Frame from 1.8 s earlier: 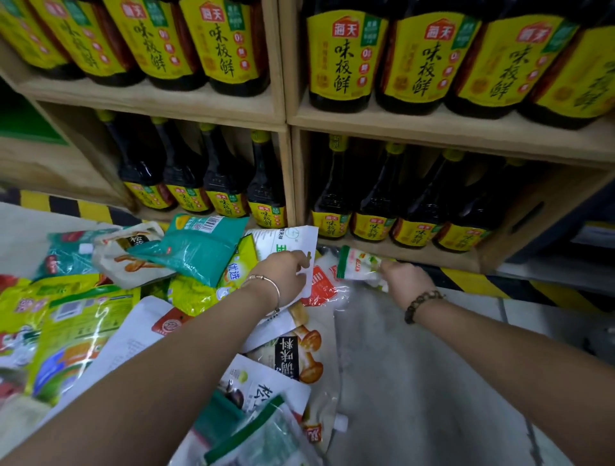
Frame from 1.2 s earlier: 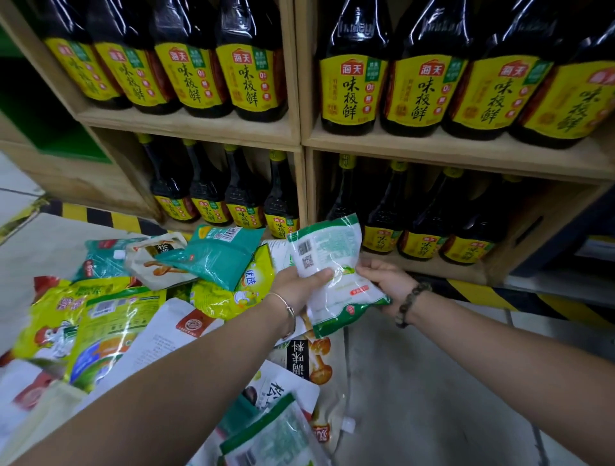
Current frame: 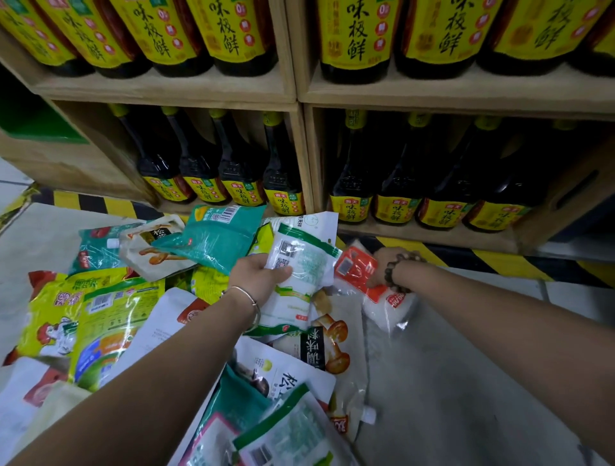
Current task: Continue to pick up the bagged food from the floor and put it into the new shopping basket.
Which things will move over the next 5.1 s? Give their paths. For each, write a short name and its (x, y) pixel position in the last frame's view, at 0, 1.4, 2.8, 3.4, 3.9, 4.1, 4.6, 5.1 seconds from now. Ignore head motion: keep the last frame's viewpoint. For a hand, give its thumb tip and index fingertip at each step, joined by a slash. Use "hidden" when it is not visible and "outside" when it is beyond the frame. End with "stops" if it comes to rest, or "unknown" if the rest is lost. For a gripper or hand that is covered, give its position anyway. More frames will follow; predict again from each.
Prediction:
white and green salt bag: (293, 281) outside hidden hidden hidden hidden hidden hidden
clear bag with red label: (375, 285) outside outside outside outside outside outside hidden
left hand: (291, 265)/(289, 263) outside unknown

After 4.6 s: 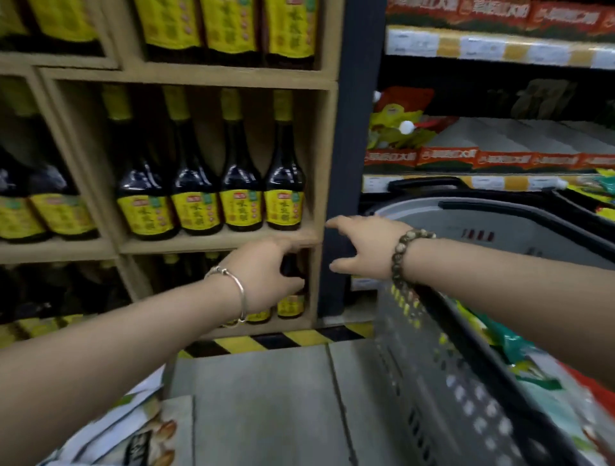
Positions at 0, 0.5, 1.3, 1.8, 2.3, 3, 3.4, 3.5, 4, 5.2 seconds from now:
yellow chicken seasoning bag: (64, 388) (64, 388) (64, 388) (52, 368) (20, 376) (1, 419) (22, 407) (27, 403) (97, 355) (262, 232)
white corn starch bag: (98, 358) (98, 358) (98, 358) (98, 358) (98, 358) (128, 392) (131, 392) (131, 390) (154, 354) (372, 211)
left hand: (301, 274)/(300, 239) (149, 310)/(147, 290) (26, 403)/(37, 380) (89, 380)/(75, 357) (9, 405)/(2, 406) outside (10, 414)/(0, 420) (14, 412)/(9, 412) (90, 365)/(87, 359) (254, 232)/(258, 235)
right hand: (316, 260)/(315, 220) (169, 305)/(175, 280) (107, 394)/(80, 395) (37, 329)/(57, 329) (86, 335)/(96, 312) (96, 377)/(137, 346) (113, 368)/(133, 359) (120, 363)/(131, 359) (180, 321)/(171, 332) (413, 132)/(403, 154)

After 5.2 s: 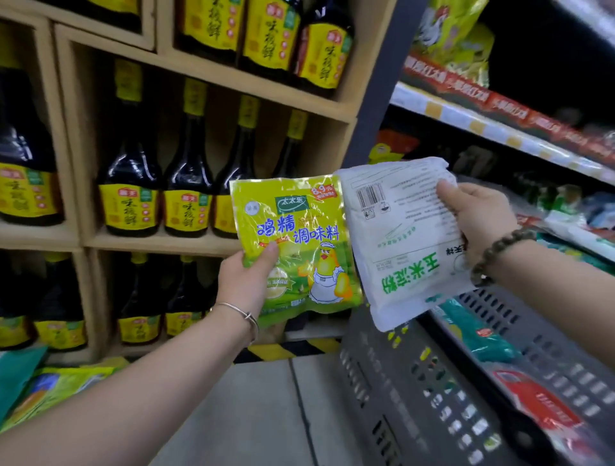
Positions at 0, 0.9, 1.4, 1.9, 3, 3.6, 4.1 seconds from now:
yellow chicken seasoning bag: (296, 245) (427, 290) (408, 318) (389, 324) (444, 327) hidden hidden
white corn starch bag: (406, 240) (515, 310) (478, 322) (475, 324) (484, 338) hidden hidden
left hand: (282, 243)/(286, 247) (415, 275)/(401, 272) (401, 302)/(385, 274) (421, 321)/(400, 302) (346, 246)/(344, 229) (90, 344)/(91, 327) (7, 423)/(9, 399)
right hand: (439, 180)/(430, 196) (487, 264)/(509, 278) (463, 287)/(464, 277) (433, 314)/(428, 289) (382, 254)/(378, 230) (159, 319)/(167, 295) (96, 399)/(77, 385)

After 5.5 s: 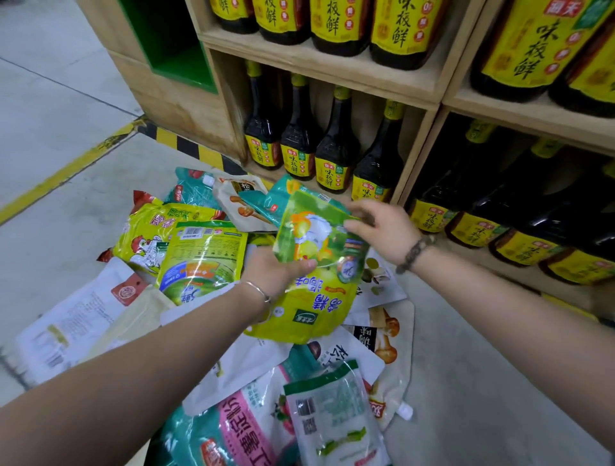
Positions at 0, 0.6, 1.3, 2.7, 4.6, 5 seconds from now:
yellow-green spouted seasoning pouch: (312, 269) (273, 287) (334, 262) hidden hidden hidden
small white pouch with red logo: (377, 283) (355, 279) (440, 257) hidden hidden hidden
left hand: (316, 263)/(307, 261) (281, 271)/(252, 282) (333, 227)/(317, 250) unknown
right hand: (342, 221)/(342, 203) (370, 280)/(344, 261) (462, 252)/(471, 241) unknown

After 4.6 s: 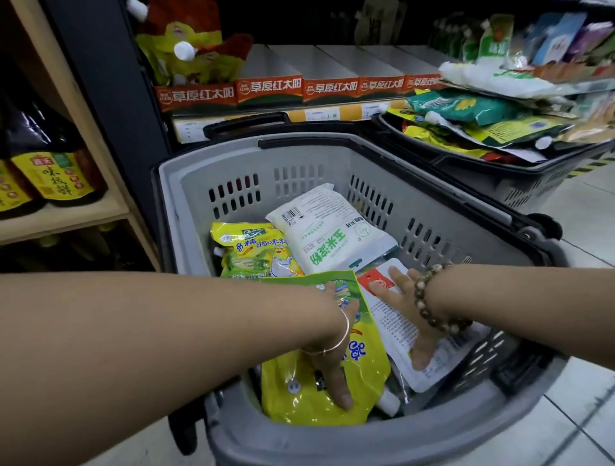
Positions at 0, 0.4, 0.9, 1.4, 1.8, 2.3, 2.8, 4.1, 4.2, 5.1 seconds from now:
yellow-green spouted seasoning pouch: (322, 351) (299, 366) stops
left hand: (347, 389)/(360, 293) (339, 325)/(346, 275) (175, 216)/(188, 182) outside outside outside outside unknown
right hand: (417, 367)/(369, 281) (394, 343)/(367, 271) (241, 233)/(240, 175) outside outside outside outside outside outside outside

